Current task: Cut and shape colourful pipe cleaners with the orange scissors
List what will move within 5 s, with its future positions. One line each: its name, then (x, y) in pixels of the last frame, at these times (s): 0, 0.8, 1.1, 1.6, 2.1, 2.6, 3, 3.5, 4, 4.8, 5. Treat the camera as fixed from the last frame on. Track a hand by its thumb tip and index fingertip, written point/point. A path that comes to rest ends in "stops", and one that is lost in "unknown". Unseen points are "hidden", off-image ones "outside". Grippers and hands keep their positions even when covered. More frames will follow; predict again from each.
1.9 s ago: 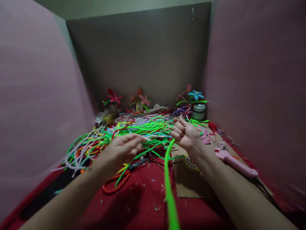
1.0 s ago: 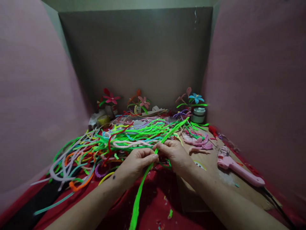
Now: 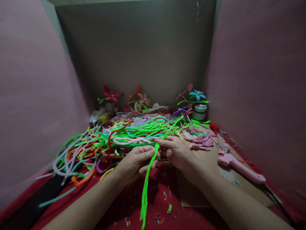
pair of bright green pipe cleaners: (157, 147) (154, 146) (153, 146) (153, 146) (153, 146) (152, 146) (151, 145) (151, 146) (153, 147) (153, 148) (154, 146)
left hand: (156, 150)/(160, 158) (155, 148)/(155, 155) (153, 145)/(156, 160) (152, 144)/(156, 161) (153, 144)/(154, 158) (154, 146)/(155, 157) (152, 144)/(152, 147) (152, 147)/(150, 149) (155, 147)/(154, 155) (153, 148)/(153, 150) (152, 148)/(154, 145)
right hand: (157, 141)/(158, 142) (156, 141)/(156, 146) (154, 145)/(153, 142) (154, 144)/(154, 143) (154, 145)/(149, 146) (154, 146)/(147, 148) (148, 153)/(145, 140) (152, 149)/(145, 140) (152, 147)/(148, 143) (154, 147)/(154, 148) (156, 143)/(159, 147)

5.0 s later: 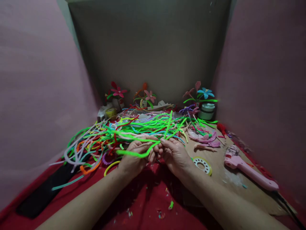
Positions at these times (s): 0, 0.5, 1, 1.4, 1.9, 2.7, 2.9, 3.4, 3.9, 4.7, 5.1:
left hand: (156, 144)/(158, 141) (148, 134)/(151, 138) (134, 129)/(135, 127) (147, 156)/(148, 158) (137, 142)/(136, 145) (148, 138)/(147, 132) (146, 131)/(143, 127) unknown
right hand: (160, 139)/(162, 144) (162, 138)/(164, 140) (156, 146)/(157, 152) (164, 138)/(164, 137) (170, 134)/(166, 131) (141, 176)/(143, 177) (140, 176)/(144, 178) (143, 184)/(147, 186) (141, 179)/(144, 181) (143, 177)/(148, 180) (143, 180)/(144, 183)

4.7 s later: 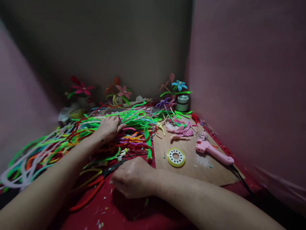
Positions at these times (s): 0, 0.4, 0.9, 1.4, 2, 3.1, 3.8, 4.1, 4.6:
purple pipe cleaner: (64, 172) (64, 172) (64, 172) (64, 172) (64, 172) (64, 172) (56, 160) (31, 149) (106, 146)
heap of colourful pipe cleaners: (106, 128) (106, 130) (107, 129) (112, 126) (113, 125) (99, 133) stops
left hand: (124, 125)/(121, 124) (118, 127)/(119, 120) (108, 139)/(118, 126) (109, 126)/(114, 124) (111, 126)/(118, 122) (80, 146)/(84, 147) (68, 150)/(68, 156) (44, 145)/(47, 147) (95, 153)/(102, 150)
right hand: (113, 185)/(120, 185) (114, 188)/(116, 189) (114, 188)/(116, 190) (114, 187)/(115, 190) (113, 187)/(114, 191) (114, 185)/(115, 191) (115, 185)/(116, 189) (114, 187)/(115, 192) (107, 169)/(107, 158)

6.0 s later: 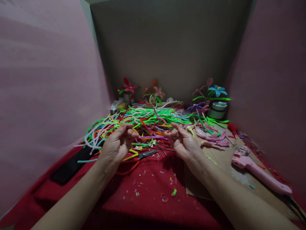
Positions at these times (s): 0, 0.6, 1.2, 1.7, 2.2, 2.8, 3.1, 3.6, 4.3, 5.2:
purple pipe cleaner: (152, 137) (162, 122) (168, 127) (169, 117) (165, 115) (162, 120) stops
orange and yellow scissors: (139, 156) (139, 156) (139, 156) (139, 158) (145, 146) (149, 148) (149, 148) (149, 149) stops
left hand: (126, 124)/(130, 127) (153, 141)/(156, 141) (155, 141)/(155, 148) (135, 161)/(132, 160) (138, 156)/(145, 143) (141, 158)/(150, 147) (141, 158)/(150, 147) (144, 156)/(152, 149) (139, 161)/(146, 154) (141, 160)/(148, 152)
right hand: (178, 123)/(175, 123) (152, 145)/(150, 144) (160, 141)/(160, 143) (165, 137)/(166, 138) (165, 137)/(166, 138) (163, 142)/(164, 140) (163, 142)/(163, 141) (163, 142)/(165, 140) (161, 141)/(160, 140) (161, 143)/(159, 143)

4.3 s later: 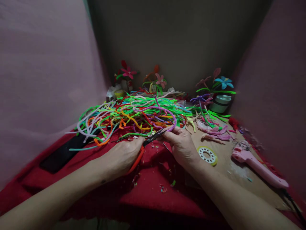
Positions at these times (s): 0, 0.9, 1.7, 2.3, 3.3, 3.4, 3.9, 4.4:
purple pipe cleaner: (168, 111) (166, 110) (164, 108) (166, 101) (161, 108) (158, 103) (140, 118) (127, 119)
left hand: (137, 151)/(145, 144) (139, 151)/(147, 142) (137, 150)/(146, 141) (132, 149)/(143, 140) (135, 147)/(145, 137) (135, 147)/(146, 138) (136, 149)/(148, 140) (141, 153)/(154, 140)
right hand: (162, 132)/(162, 131) (162, 134)/(161, 134) (162, 133)/(162, 133) (165, 128)/(166, 129) (164, 131)/(164, 131) (164, 131)/(164, 132) (164, 139)/(165, 142) (169, 140)/(168, 143)

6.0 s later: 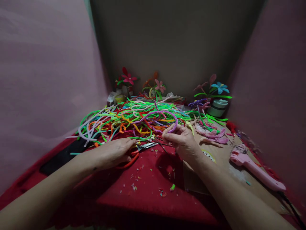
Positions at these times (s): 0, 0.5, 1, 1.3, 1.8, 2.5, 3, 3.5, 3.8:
purple pipe cleaner: (167, 113) (147, 111) (152, 118) (147, 119) (138, 121) (130, 127) (130, 128) stops
right hand: (164, 135)/(168, 135) (155, 159)/(156, 158) (160, 139)/(156, 140) (158, 140)/(161, 141) (149, 145)/(151, 152) (143, 153)/(147, 161) (144, 156)/(148, 165) stops

